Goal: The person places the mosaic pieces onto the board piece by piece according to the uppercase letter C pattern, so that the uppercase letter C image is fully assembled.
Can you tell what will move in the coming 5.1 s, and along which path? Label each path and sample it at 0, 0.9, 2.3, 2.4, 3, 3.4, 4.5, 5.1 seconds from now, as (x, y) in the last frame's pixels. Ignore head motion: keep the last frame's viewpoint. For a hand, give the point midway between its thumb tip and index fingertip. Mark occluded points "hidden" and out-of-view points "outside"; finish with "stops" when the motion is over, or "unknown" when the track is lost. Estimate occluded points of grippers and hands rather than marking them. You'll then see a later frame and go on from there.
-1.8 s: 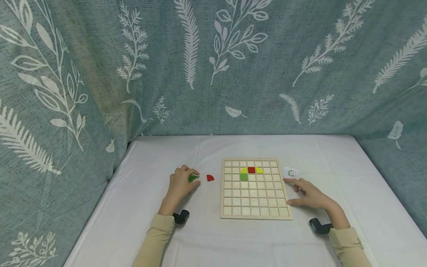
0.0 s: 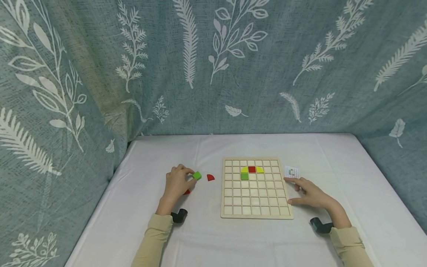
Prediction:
green square tile: (197, 176) (215, 179) (241, 183) (242, 183) stops
left hand: (188, 175) (205, 177) (230, 180) (231, 181) (232, 181) (233, 183) (220, 184) (206, 181)

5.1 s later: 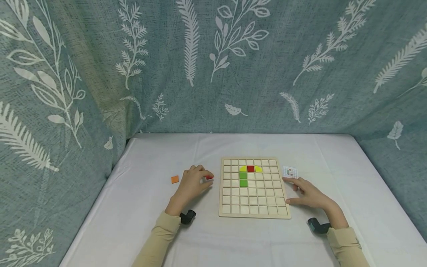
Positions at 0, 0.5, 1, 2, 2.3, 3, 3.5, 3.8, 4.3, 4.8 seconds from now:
red quarter-circle tile: (184, 189) (184, 189) (184, 189) (186, 189) (190, 187) (203, 188) (213, 189) (218, 188) (228, 187) (235, 187)
left hand: (205, 179) (191, 183) (181, 186) (179, 189) (182, 188) (195, 188) (204, 189) (210, 189) (219, 188) (225, 188)

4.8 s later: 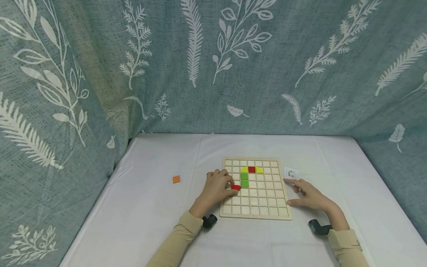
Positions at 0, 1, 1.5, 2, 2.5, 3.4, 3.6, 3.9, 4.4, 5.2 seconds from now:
red quarter-circle tile: (236, 188) (239, 190) (242, 190) (244, 191) stops
left hand: (227, 188) (226, 184) (229, 186) (234, 187) (234, 188) (227, 187) (222, 185) (213, 183) (200, 183) (181, 180)

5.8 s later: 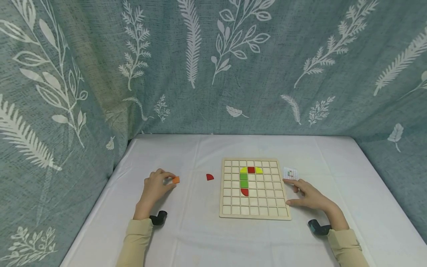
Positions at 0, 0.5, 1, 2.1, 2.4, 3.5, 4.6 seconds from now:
orange square tile: (176, 180) (177, 180) (184, 180) (206, 179) (214, 178) (239, 188) (252, 193)
left hand: (168, 179) (167, 179) (175, 179) (196, 179) (204, 178) (227, 186) (241, 192)

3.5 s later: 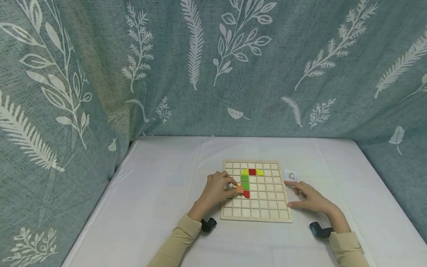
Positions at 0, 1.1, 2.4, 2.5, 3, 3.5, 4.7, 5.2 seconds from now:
orange square tile: (240, 189) (254, 195) stops
left hand: (229, 188) (243, 193) (234, 192) (232, 191) (219, 185) (207, 179) stops

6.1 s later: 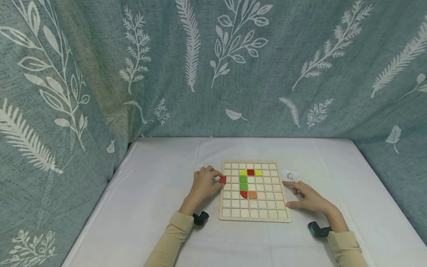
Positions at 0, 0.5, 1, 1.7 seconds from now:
red quarter-circle tile: (223, 179) (236, 184) (248, 189) hidden
left hand: (215, 179) (228, 183) (238, 188) unknown

